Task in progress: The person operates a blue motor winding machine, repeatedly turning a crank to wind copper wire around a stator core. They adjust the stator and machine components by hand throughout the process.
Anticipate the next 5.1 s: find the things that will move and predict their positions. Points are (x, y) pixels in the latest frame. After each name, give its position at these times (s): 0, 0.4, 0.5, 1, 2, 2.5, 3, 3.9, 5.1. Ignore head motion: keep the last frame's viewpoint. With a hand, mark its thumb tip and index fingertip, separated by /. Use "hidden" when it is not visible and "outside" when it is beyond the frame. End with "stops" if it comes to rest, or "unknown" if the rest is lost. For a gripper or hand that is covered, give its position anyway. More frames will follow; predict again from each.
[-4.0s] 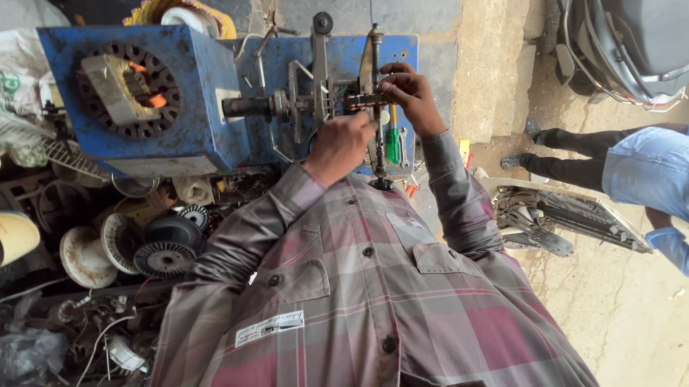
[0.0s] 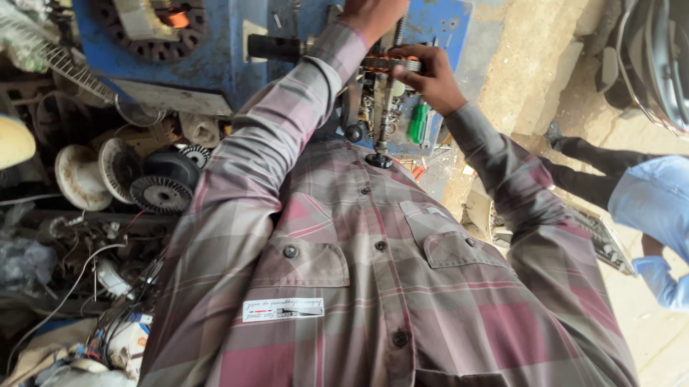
copper-wound stator on a steel shaft: (388, 65) (390, 67) (402, 71) (391, 67) stops
right hand: (393, 69)/(389, 54) (408, 55)/(402, 31) (461, 15)/(450, 6) (437, 2)/(430, 8) (391, 12)/(391, 3) (385, 16)/(384, 7) (388, 16)/(382, 16) (394, 16)/(392, 17) (391, 15)/(389, 19)

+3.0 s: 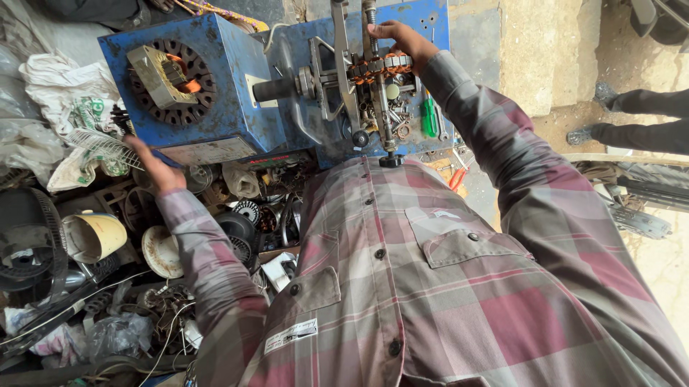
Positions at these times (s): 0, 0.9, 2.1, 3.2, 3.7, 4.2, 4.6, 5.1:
left hand: (127, 141)/(136, 125) (140, 130)/(145, 124) (142, 129)/(143, 123) (150, 120)/(158, 107) (147, 112)/(158, 102) (146, 110)/(159, 107) (145, 110)/(160, 110) (145, 112)/(158, 104)

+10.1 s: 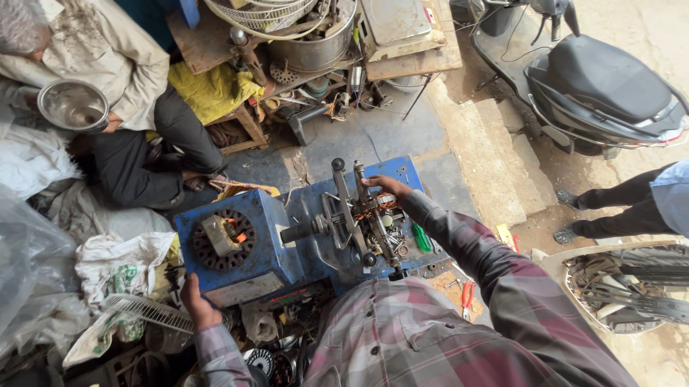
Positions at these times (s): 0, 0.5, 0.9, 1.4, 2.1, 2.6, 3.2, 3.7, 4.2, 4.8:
left hand: (191, 274)/(198, 267) (187, 276)/(194, 269) (189, 277)/(197, 271) (189, 276)/(198, 281) (189, 275)/(199, 276) (184, 285)/(187, 274) unknown

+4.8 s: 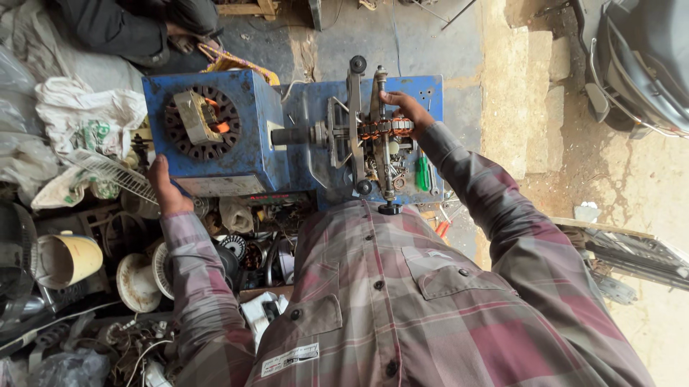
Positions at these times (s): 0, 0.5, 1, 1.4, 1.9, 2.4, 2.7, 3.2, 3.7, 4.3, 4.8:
copper-wound stator on a steel shaft: (385, 128) (385, 128) (386, 128) (410, 128) (402, 127) (409, 131) (411, 130) (408, 131) (410, 125) (387, 125) (384, 123)
left hand: (158, 158)/(157, 152) (161, 160)/(157, 154) (293, 141)/(287, 125) (364, 166)/(398, 171) (397, 112)/(395, 108) (393, 146)/(390, 146) (390, 146)/(386, 145) (398, 107)/(391, 102) (399, 92)/(391, 93) (386, 82)/(389, 83) (386, 79)/(394, 77)
right hand: (383, 93)/(380, 98) (384, 93)/(381, 98) (369, 149)/(383, 127) (383, 140)/(393, 121) (399, 136)/(410, 119) (412, 140)/(414, 130) (406, 148)/(405, 138) (431, 134)/(429, 128) (409, 119)/(420, 105) (398, 125)/(387, 116) (393, 116)/(385, 107)

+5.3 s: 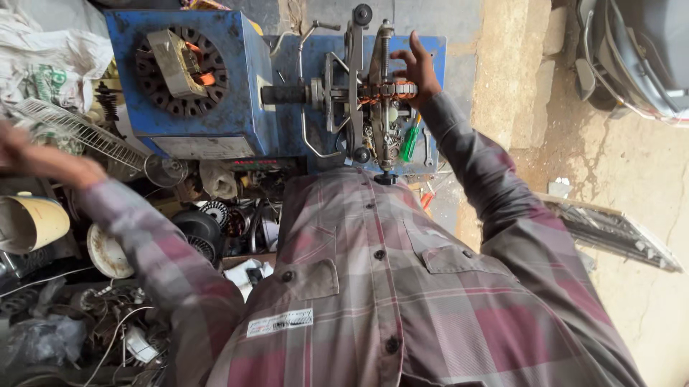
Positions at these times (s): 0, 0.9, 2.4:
right hand: (415, 33)/(392, 57) (401, 39)/(387, 56) (383, 46)/(379, 58)

